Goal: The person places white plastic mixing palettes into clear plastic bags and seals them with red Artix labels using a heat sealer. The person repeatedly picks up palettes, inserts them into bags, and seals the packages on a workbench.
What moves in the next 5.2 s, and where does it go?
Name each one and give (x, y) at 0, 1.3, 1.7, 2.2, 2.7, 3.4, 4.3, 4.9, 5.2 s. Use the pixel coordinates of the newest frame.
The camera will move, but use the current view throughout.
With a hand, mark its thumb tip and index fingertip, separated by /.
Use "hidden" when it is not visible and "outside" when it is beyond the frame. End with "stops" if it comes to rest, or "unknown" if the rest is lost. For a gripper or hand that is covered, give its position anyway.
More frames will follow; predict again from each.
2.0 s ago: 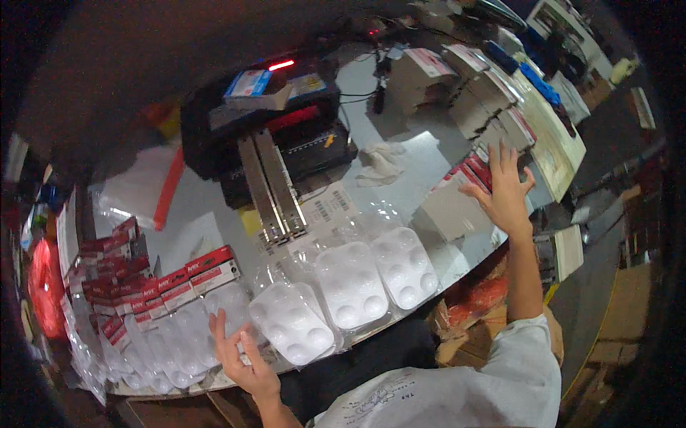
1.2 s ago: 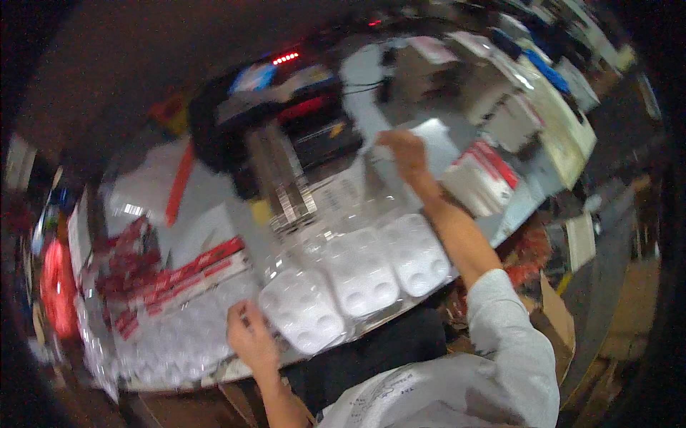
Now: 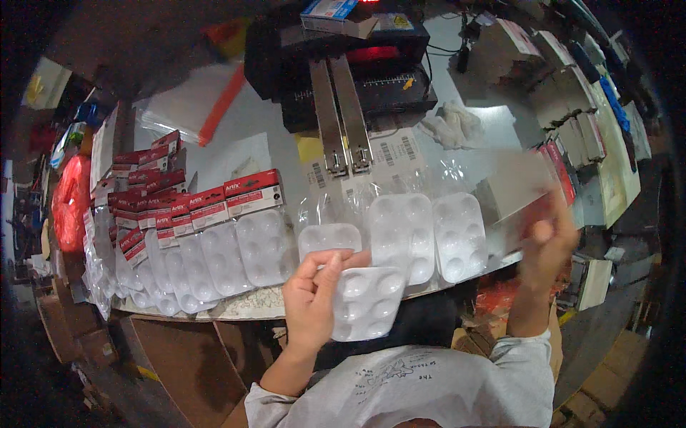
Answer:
bagged white mixing palette: (367, 303) (358, 292) (355, 292) (354, 295) (353, 299) (364, 269) (366, 257) (326, 247) (233, 230)
red Artix header label: (522, 193) (357, 216) (347, 216) (347, 218) (346, 223) (345, 190) (343, 182) (302, 173) (225, 180)
left hand: (333, 262)/(346, 255) (316, 248)/(326, 251) (309, 247)/(322, 247) (310, 247)/(323, 249) (307, 251)/(315, 259) (315, 214)/(318, 225) (318, 212)/(323, 223) (273, 195)/(279, 194) (198, 210)/(183, 201)
right hand: (509, 214)/(521, 176) (407, 241)/(403, 255) (402, 242)/(398, 254) (405, 244)/(396, 245) (401, 252)/(397, 259) (390, 200)/(390, 213) (392, 192)/(391, 203) (401, 175)/(408, 173) (394, 190)/(404, 176)

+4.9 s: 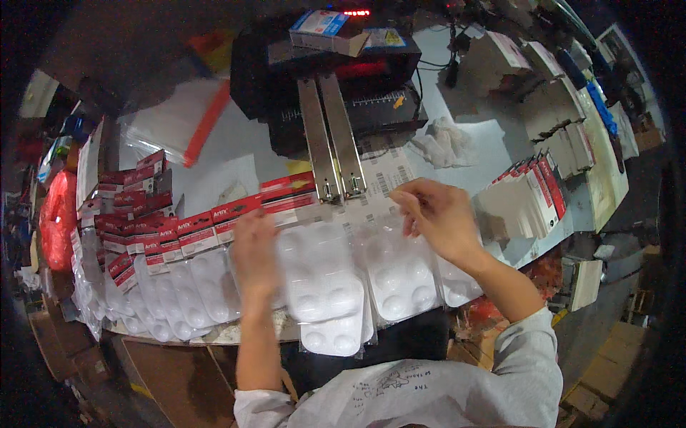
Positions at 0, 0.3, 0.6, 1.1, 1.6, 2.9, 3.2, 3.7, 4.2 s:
bagged white mixing palette: (318, 271) (229, 250) stops
bagged white mixing palette: (399, 272) (399, 272) (415, 298) (357, 233) (299, 221) (225, 296) (208, 314) (246, 350) (302, 345)
bagged white mixing palette: (330, 330) (330, 330) (330, 330) (330, 330) (330, 330) (330, 330) (262, 366) (291, 310) (272, 277)
red Artix header label: (292, 197) (218, 197) stops
red Artix header label: hidden hidden hidden (545, 174) (574, 180) (353, 381) (315, 379) (316, 335) (434, 308)
left hand: (263, 220)/(268, 218) (187, 237)/(171, 228) (383, 280)/(381, 268) (319, 174)/(334, 170) (259, 153)/(283, 142) (172, 273)/(184, 251) (157, 296)/(168, 273) (203, 315)/(207, 315) (274, 305)/(272, 304)
right hand: (393, 199)/(400, 195) (386, 213)/(395, 199) (448, 277)/(452, 250) (529, 187)/(556, 162) (555, 181)/(577, 163) (343, 382)/(344, 369) (309, 375)/(309, 366) (304, 325)/(328, 310) (426, 298)/(433, 287)

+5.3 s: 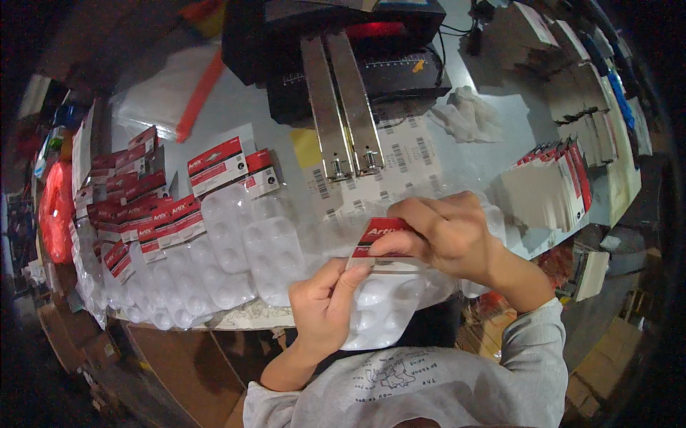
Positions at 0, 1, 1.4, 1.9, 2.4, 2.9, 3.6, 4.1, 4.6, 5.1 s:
bagged white mixing palette: (381, 308) (374, 318) (360, 251) (200, 251) (189, 260) stops
bagged white mixing palette: (274, 259) (274, 259) (274, 259) (274, 259) (265, 284) (392, 330) (363, 308) (354, 280) (358, 274) (360, 246)
red Artix header label: (386, 244) (358, 232) (333, 163) (175, 198) (168, 204) stops
red Artix header label: hidden hidden hidden (572, 161) (573, 162) (426, 236) (370, 228) (345, 198) (345, 190) (338, 159)
left hand: (362, 265)/(362, 269) (310, 250)/(323, 251) (304, 186)/(308, 198) (160, 219)/(148, 215) (222, 241)/(224, 242) (375, 282)/(386, 273) (322, 259)/(328, 254) (311, 218)/(317, 235) (313, 213)/(322, 233) (307, 190)/(316, 206)
right hand: (378, 249)/(404, 226) (410, 240)/(408, 255) (391, 168)/(385, 183) (570, 156)/(580, 143) (558, 167)/(574, 143) (408, 260)/(435, 226) (421, 243)/(422, 248) (391, 210)/(388, 222) (396, 197)/(394, 211) (394, 168)/(385, 180)

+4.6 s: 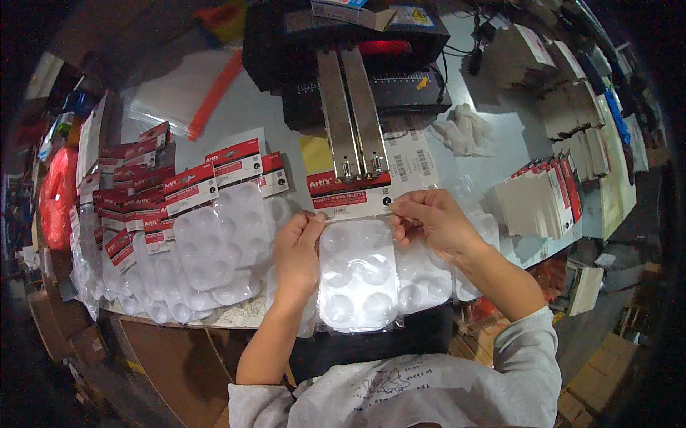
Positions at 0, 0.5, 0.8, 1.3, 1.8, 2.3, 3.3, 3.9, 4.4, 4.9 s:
bagged white mixing palette: (358, 275) (361, 249) (258, 250) (224, 230) stops
bagged white mixing palette: (303, 310) (303, 310) (303, 310) (288, 318) (355, 364) (388, 306) (369, 301) (353, 253) (194, 255) (189, 256)
red Artix header label: (349, 195) (345, 166) (243, 173) (213, 171) stops
red Artix header label: hidden hidden hidden (569, 179) (467, 257) (417, 250) (361, 227) (343, 172) (166, 201) (172, 198)
left hand: (318, 215)/(325, 235) (314, 193)/(320, 209) (214, 199)/(220, 199) (285, 282)/(254, 280) (332, 308)/(340, 298) (370, 273)/(377, 267) (323, 255)/(329, 260) (310, 198)/(316, 205) (144, 226)/(143, 229) (302, 266)/(290, 263)
right hand: (397, 202)/(395, 216) (396, 177)/(387, 187) (533, 152)/(521, 159) (553, 191)/(569, 161) (473, 255)/(473, 226) (405, 240)/(415, 230) (411, 250)/(408, 261) (421, 179)/(409, 188) (564, 183)/(581, 165) (551, 188)/(570, 161)

